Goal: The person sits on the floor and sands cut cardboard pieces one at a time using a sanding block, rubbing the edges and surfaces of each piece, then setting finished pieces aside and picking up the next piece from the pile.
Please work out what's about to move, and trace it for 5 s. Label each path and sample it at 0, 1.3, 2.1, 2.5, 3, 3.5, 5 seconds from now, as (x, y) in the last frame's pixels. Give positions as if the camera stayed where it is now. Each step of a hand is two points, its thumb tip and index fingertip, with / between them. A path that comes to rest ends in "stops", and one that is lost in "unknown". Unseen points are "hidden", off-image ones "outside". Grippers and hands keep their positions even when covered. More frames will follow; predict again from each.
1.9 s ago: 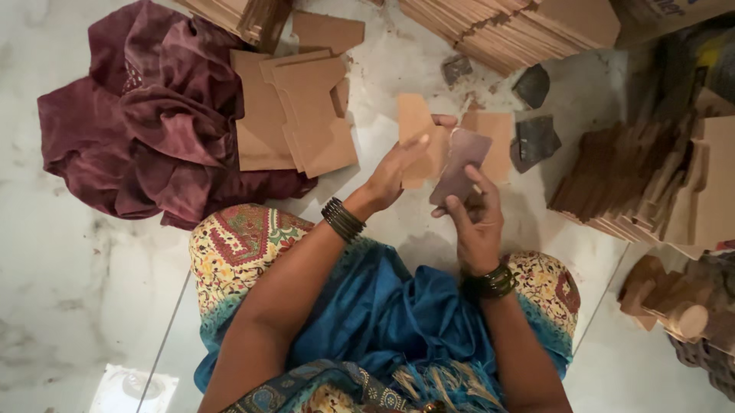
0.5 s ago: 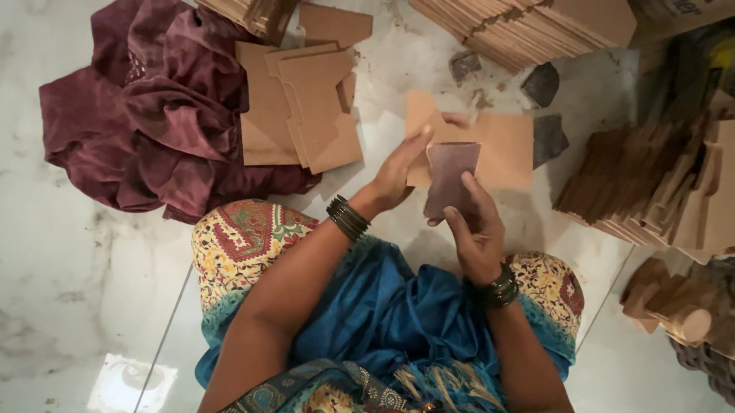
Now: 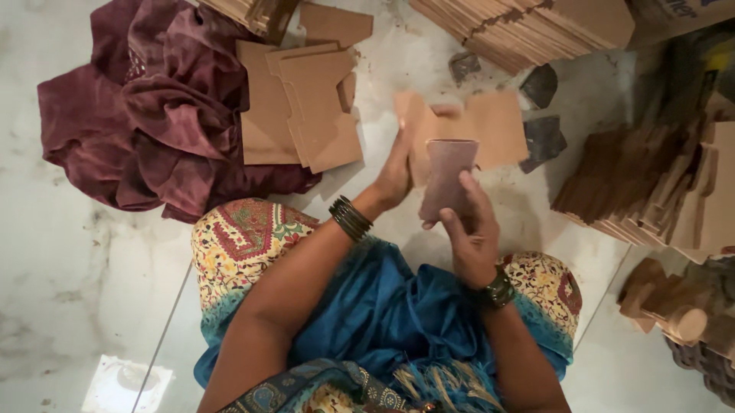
dark sanding block: (448, 178) (419, 198) (560, 164) (514, 209) (459, 200) (425, 195) (466, 184)
notched cardboard piece: (462, 133) (446, 107) (474, 140) (484, 162) (436, 148) (430, 133) (434, 210)
left hand: (401, 119)/(450, 114) (364, 93)/(412, 92) (420, 110)/(449, 108) (416, 113)/(451, 128) (429, 130)/(426, 112) (400, 106)/(463, 118) (441, 151)/(488, 166)
right hand: (445, 216)/(464, 177) (429, 231)/(432, 193) (548, 192)/(585, 182) (530, 195)/(528, 182) (463, 213)/(471, 196) (427, 215)/(444, 198) (454, 203)/(469, 180)

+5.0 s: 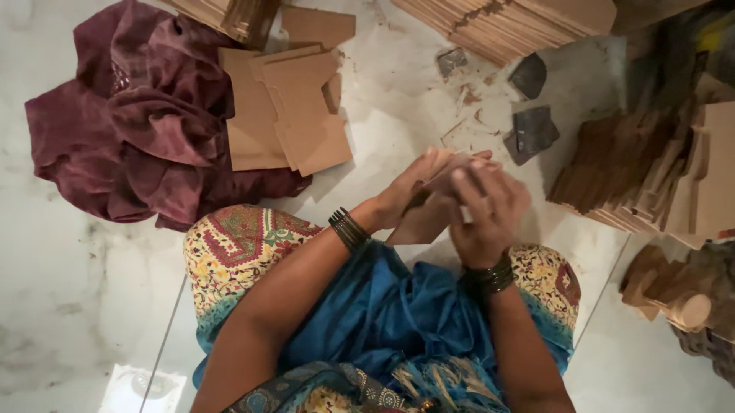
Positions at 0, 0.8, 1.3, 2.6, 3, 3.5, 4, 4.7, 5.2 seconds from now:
dark sanding block: (457, 179) (472, 178) (453, 182) (441, 185) (434, 191) (405, 205) (425, 195) (482, 179) (468, 172)
notched cardboard piece: (427, 206) (427, 212) (421, 217) (392, 118) (390, 116) (389, 114) (390, 117) (402, 127) (408, 151)
left hand: (431, 147)/(479, 160) (451, 167)/(485, 175) (433, 158)/(487, 165) (305, 100)/(369, 52) (300, 99)/(362, 50) (299, 99)/(364, 51) (299, 100)/(365, 48) (310, 97)/(382, 56) (387, 108)/(405, 114)
right hand: (447, 199)/(460, 175) (456, 193)/(482, 175) (447, 197)/(470, 175) (428, 200)/(444, 169) (427, 203)/(441, 171) (406, 222)/(415, 191) (418, 212)/(430, 181) (491, 179)/(498, 156) (456, 185)/(477, 161)

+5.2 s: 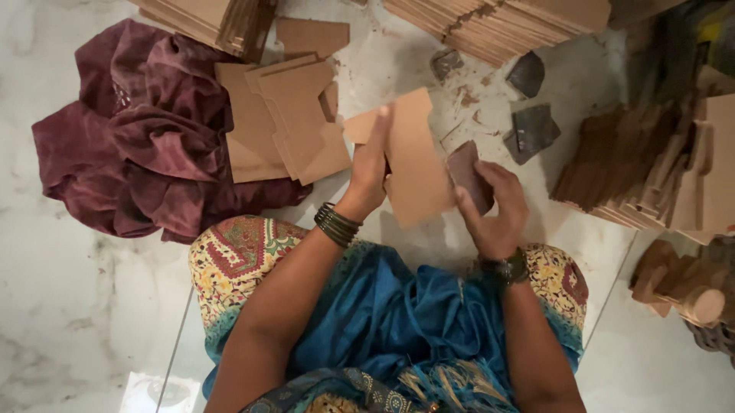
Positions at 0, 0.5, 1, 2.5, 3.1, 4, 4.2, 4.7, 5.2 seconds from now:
dark sanding block: (469, 174) (455, 182) (440, 187) (433, 175) (428, 174) (428, 167) (405, 176) (410, 180) (431, 174)
notched cardboard piece: (408, 155) (413, 163) (410, 176) (412, 171) (409, 165) (397, 142) (395, 134) (394, 137) (460, 138)
left hand: (385, 113)/(404, 118) (411, 126)/(419, 125) (417, 133)/(422, 130) (415, 131)/(418, 141) (401, 122)/(417, 126) (349, 117)/(402, 105) (341, 119)/(398, 103) (349, 124)/(384, 91) (448, 167)/(436, 143)
right hand: (457, 188)/(477, 163) (444, 197)/(466, 170) (436, 200)/(455, 173) (426, 190)/(450, 158) (422, 198)/(440, 167) (426, 192)/(433, 166) (406, 207)/(412, 181) (406, 206)/(419, 178) (464, 184)/(486, 151)

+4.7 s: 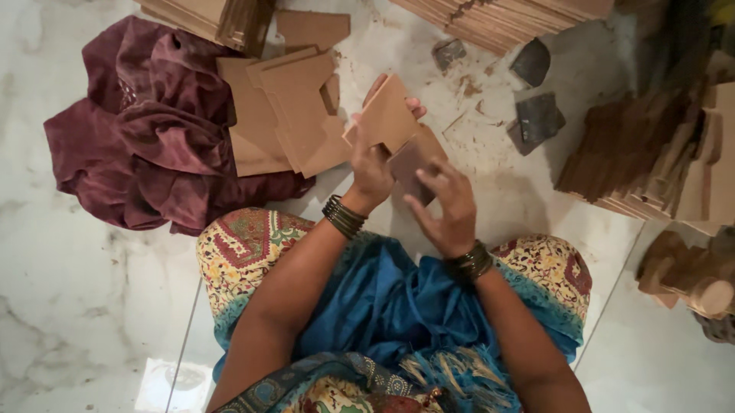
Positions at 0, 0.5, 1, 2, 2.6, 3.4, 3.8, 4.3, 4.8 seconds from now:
dark sanding block: (412, 172) (433, 165) (455, 158) (474, 154) (512, 141) (524, 139) (515, 137) (522, 147) (494, 143)
notched cardboard piece: (396, 128) (463, 129) (437, 115) (445, 120) (450, 139) (459, 162) (457, 174) (456, 140) (452, 159)
left hand: (350, 116)/(386, 82) (451, 158)/(439, 134) (417, 129)/(426, 129) (428, 133)/(431, 137) (434, 147)/(433, 150) (442, 172)/(448, 163) (442, 180)/(445, 175) (433, 138)/(443, 133) (429, 137)/(437, 151)
right hand: (409, 198)/(421, 169) (466, 176)/(489, 142) (463, 192)/(447, 158) (483, 174)/(467, 140) (518, 169)/(527, 129) (508, 151)/(538, 118) (498, 153)/(522, 121) (504, 155)/(541, 125) (472, 162)/(479, 131)

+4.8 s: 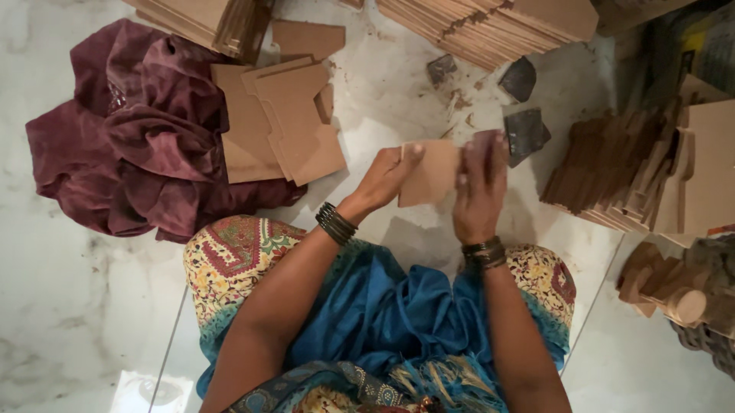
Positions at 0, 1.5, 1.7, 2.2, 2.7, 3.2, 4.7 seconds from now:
dark sanding block: (483, 155) (423, 169) (471, 157) (464, 157) (438, 167) (428, 164) (423, 173)
left hand: (420, 148)/(427, 162) (402, 143)/(423, 145) (409, 140)/(421, 153) (410, 144)/(422, 152) (409, 141)/(415, 157) (408, 140)/(420, 147) (405, 143)/(425, 147)
right hand: (462, 173)/(469, 143) (418, 198)/(419, 171) (452, 181)/(463, 150) (449, 183)/(461, 153) (430, 192)/(434, 164) (424, 196)/(429, 169) (409, 203)/(429, 167)

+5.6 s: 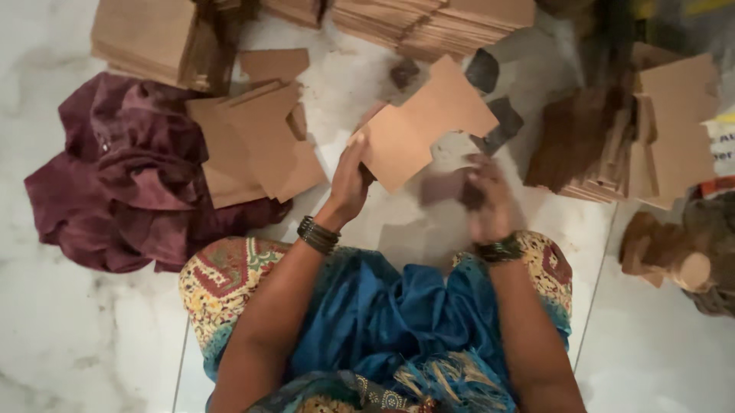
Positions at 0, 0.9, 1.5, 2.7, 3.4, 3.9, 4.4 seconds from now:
dark sanding block: (448, 187) (598, 225) (572, 226) (427, 191) (429, 160) (389, 187) (400, 180)
notched cardboard piece: (427, 122) (662, 132) (665, 145) stops
notched cardboard piece: (272, 141) (272, 141) (272, 141) (330, 120) (411, 147) (401, 136) (402, 134)
left hand: (360, 135)/(375, 116) (409, 194)/(411, 129) (389, 176)/(398, 147) (362, 158)/(358, 140) (378, 145)/(396, 134) (355, 139)/(381, 122) (348, 137)/(381, 123)
right hand: (475, 175)/(472, 156) (659, 179)/(641, 178) (632, 187)/(654, 175) (448, 204)/(450, 181) (429, 181)/(443, 157) (391, 207)/(403, 178) (400, 204)/(411, 175)

